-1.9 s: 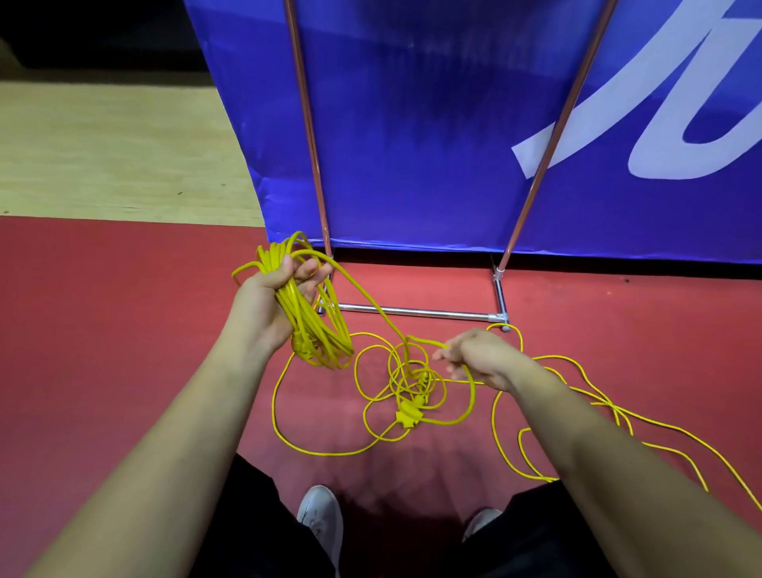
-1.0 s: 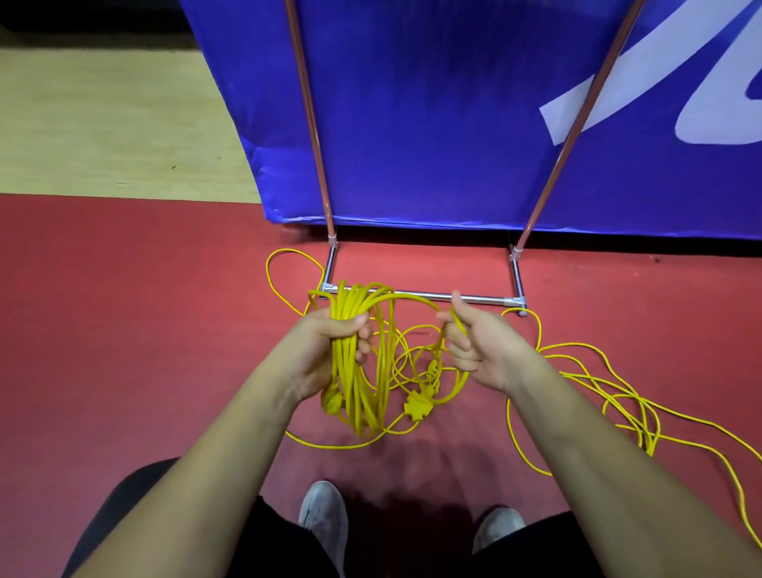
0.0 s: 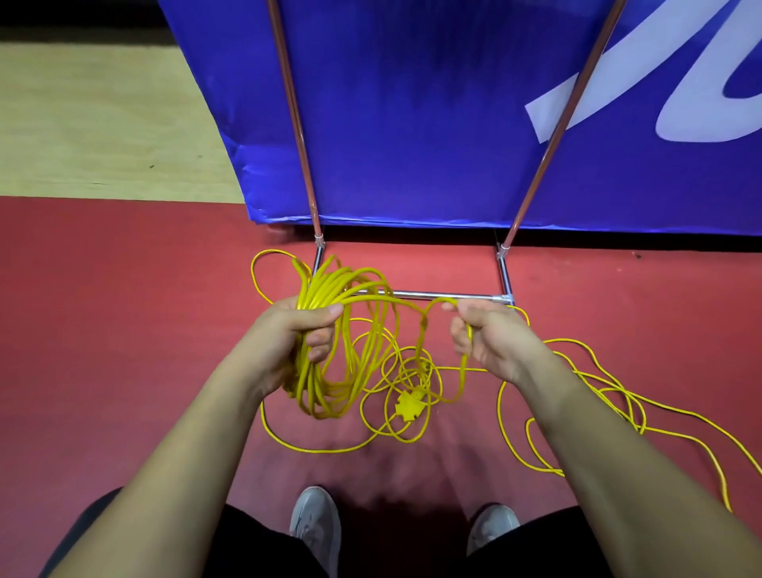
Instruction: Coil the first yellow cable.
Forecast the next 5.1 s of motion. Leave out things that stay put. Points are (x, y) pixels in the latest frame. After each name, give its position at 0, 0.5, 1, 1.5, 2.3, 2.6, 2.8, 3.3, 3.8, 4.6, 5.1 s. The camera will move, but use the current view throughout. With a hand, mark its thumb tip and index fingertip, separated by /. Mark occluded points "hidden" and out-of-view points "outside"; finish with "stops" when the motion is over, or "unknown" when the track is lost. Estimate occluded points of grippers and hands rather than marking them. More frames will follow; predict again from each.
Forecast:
yellow extension cable: (333, 343) (340, 334) (325, 361) (364, 364) (267, 316) (280, 320) (285, 315) (286, 304) (282, 300) (287, 358) (352, 351)
left hand: (344, 314)/(327, 314) (341, 308)/(323, 314) (327, 292)/(329, 298) (375, 310)/(377, 307) (277, 274)/(271, 283) (295, 280)/(292, 286) (301, 281)/(298, 290) (314, 298)/(301, 304) (316, 295)/(306, 300) (327, 318)/(322, 320) (329, 297)/(315, 296)
right hand: (455, 308)/(440, 312) (462, 308)/(456, 307) (409, 300)/(405, 325) (375, 328)/(381, 354) (440, 381)/(459, 391) (439, 359)/(435, 361) (432, 346)/(440, 367) (457, 304)/(474, 328) (434, 355)/(449, 312) (402, 334)/(395, 309) (430, 320)/(450, 336)

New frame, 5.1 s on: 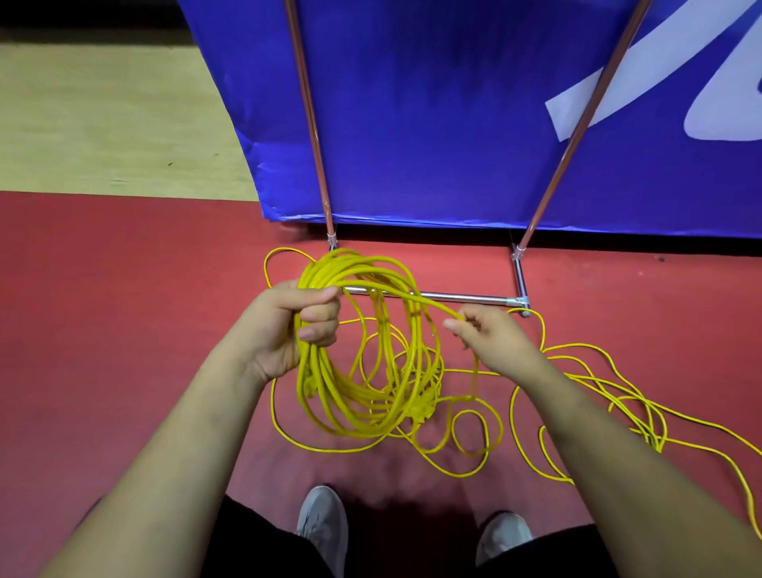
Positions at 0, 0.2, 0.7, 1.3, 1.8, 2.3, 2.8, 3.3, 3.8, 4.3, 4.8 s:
yellow extension cable: (363, 352) (334, 319) (313, 349) (343, 368) (340, 363) (348, 398) (302, 358) (337, 376) (306, 341) (282, 341) (313, 362)
left hand: (341, 297)/(326, 296) (301, 263)/(292, 270) (342, 303)/(344, 307) (369, 330)/(373, 339) (355, 311)/(352, 317) (375, 344)/(376, 351) (331, 322)/(336, 331) (354, 322)/(350, 328) (304, 282)/(293, 290) (276, 280)/(273, 283) (316, 313)/(301, 317)
right hand: (444, 322)/(463, 339) (463, 345)/(468, 348) (402, 392)/(402, 406) (417, 324)/(415, 329) (434, 336)/(440, 345) (386, 347)/(401, 359) (427, 327)/(423, 332) (426, 345)/(445, 352) (447, 292)/(418, 295) (457, 315)/(467, 323) (443, 305)/(447, 299)

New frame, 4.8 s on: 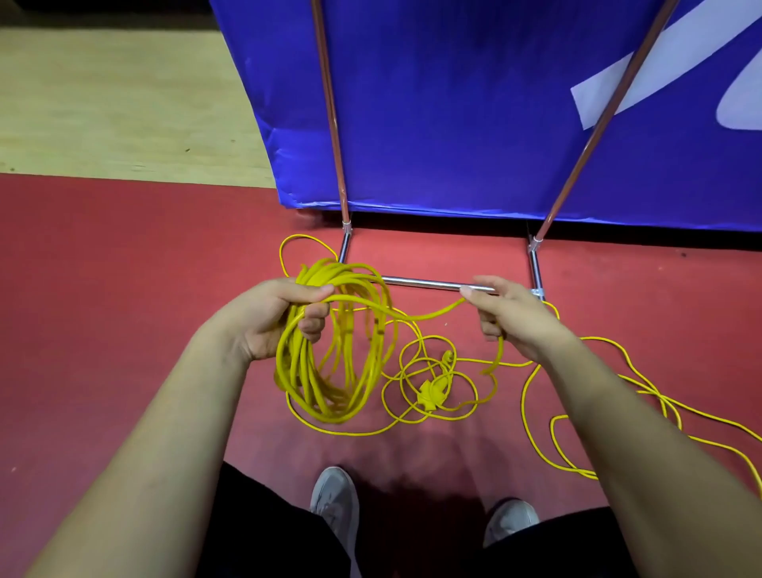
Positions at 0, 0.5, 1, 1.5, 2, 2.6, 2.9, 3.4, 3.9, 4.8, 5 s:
yellow extension cable: (333, 343) (328, 333) (349, 356) (362, 341) (317, 310) (391, 351) (343, 337) (376, 357) (351, 365) (361, 365) (372, 360)
left hand: (339, 295)/(325, 298) (352, 287)/(339, 286) (369, 312)/(371, 323) (352, 273)/(350, 289) (296, 244)/(302, 259) (385, 294)/(381, 292) (367, 283)/(364, 298) (374, 292)/(369, 296) (372, 311)/(378, 326) (391, 319)/(392, 331) (408, 332)/(392, 340)
right hand: (462, 292)/(466, 286) (423, 363)/(411, 354) (437, 296)/(426, 303) (467, 326)/(481, 335) (471, 345)/(481, 344) (429, 308)/(436, 317) (453, 298)/(449, 298) (437, 322)/(451, 332) (430, 312)/(420, 311) (414, 308)/(410, 316) (420, 300)/(413, 314)

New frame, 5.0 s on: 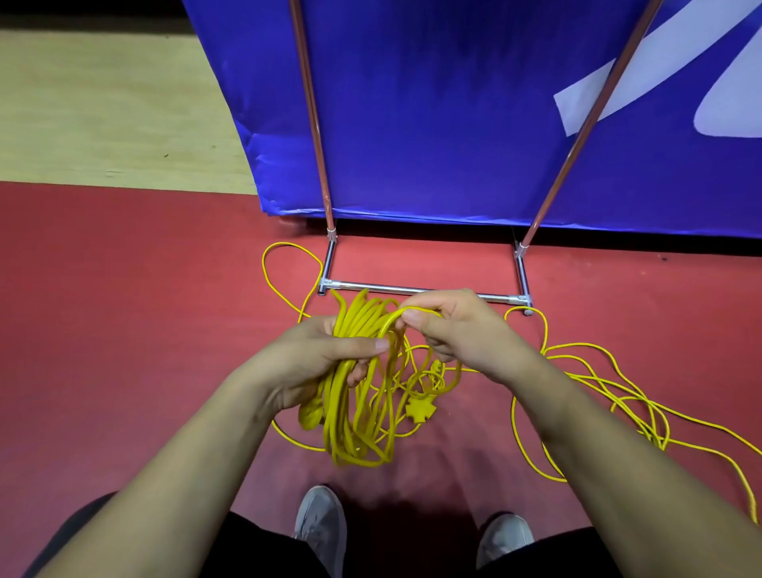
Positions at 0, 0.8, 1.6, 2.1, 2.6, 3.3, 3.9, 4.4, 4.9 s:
yellow extension cable: (355, 379) (374, 379) (282, 320) (361, 374) (342, 380) (340, 383) (320, 385) (362, 355) (351, 375)
left hand: (393, 348)/(376, 357) (392, 334)/(403, 337) (287, 270)/(297, 266) (382, 333)/(383, 329) (375, 336)/(390, 339) (359, 338)/(356, 332) (353, 336)/(362, 347) (390, 339)/(392, 329) (371, 343)/(373, 338)
right hand: (406, 312)/(399, 327) (401, 298)/(429, 302) (436, 315)/(448, 325) (399, 310)/(411, 320) (393, 334)/(390, 336) (394, 341)/(409, 349) (412, 323)/(408, 325) (404, 307)/(399, 309) (423, 314)/(419, 326)

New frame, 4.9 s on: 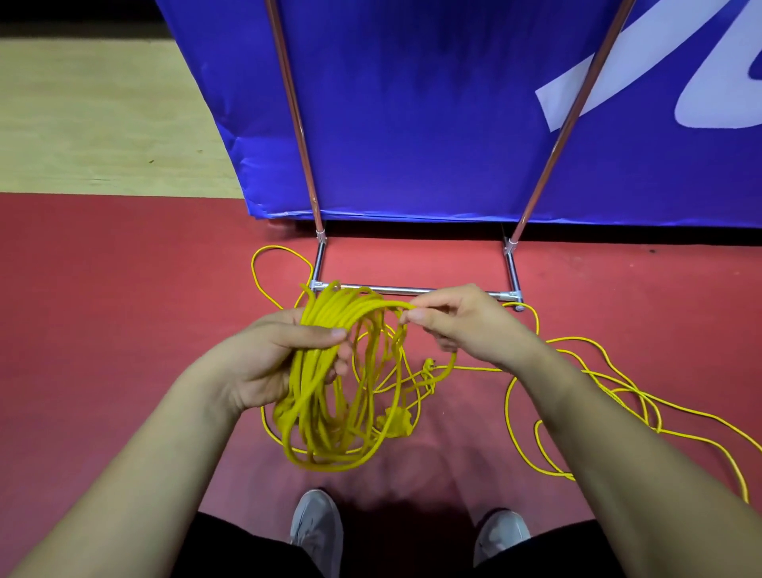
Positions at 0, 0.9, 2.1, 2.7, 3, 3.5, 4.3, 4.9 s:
yellow extension cable: (333, 379) (342, 409) (297, 364) (328, 368) (316, 384) (309, 371) (312, 387) (330, 397)
left hand: (350, 347)/(354, 341) (366, 385)/(367, 379) (327, 322)/(335, 321) (338, 322)/(348, 318) (348, 351)/(368, 350) (313, 329)/(324, 322) (344, 362)/(337, 349) (358, 381)/(346, 375)
right hand: (406, 315)/(403, 327) (392, 355)/(372, 327) (395, 394)/(399, 401) (411, 336)/(412, 346) (374, 351)/(369, 359) (404, 349)/(403, 361) (412, 349)/(427, 358) (401, 340)/(408, 347)

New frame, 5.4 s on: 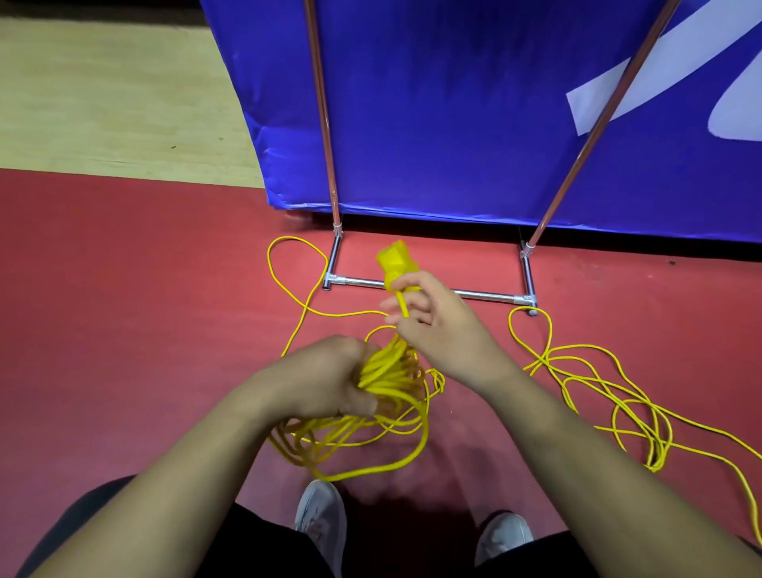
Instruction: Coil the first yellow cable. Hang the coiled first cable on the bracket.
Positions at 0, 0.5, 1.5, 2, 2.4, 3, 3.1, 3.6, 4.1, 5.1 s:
yellow extension cable: (363, 403) (386, 373) (336, 385) (373, 392) (373, 387) (399, 365) (403, 352) (392, 289) outside outside
left hand: (372, 405)/(371, 389) (397, 365)/(395, 349) (348, 337)/(338, 278) (384, 351)/(392, 315) (390, 349)/(388, 307) (343, 304)/(358, 241) (337, 291)/(357, 230) (367, 122)/(394, 38) outside outside
right hand: (396, 323)/(387, 295) (419, 313)/(393, 327) (403, 337)/(426, 317) (423, 274)/(424, 271) (386, 358)/(373, 279) (439, 273)/(437, 266) (451, 260)/(450, 253) (479, 128)/(484, 51) outside outside

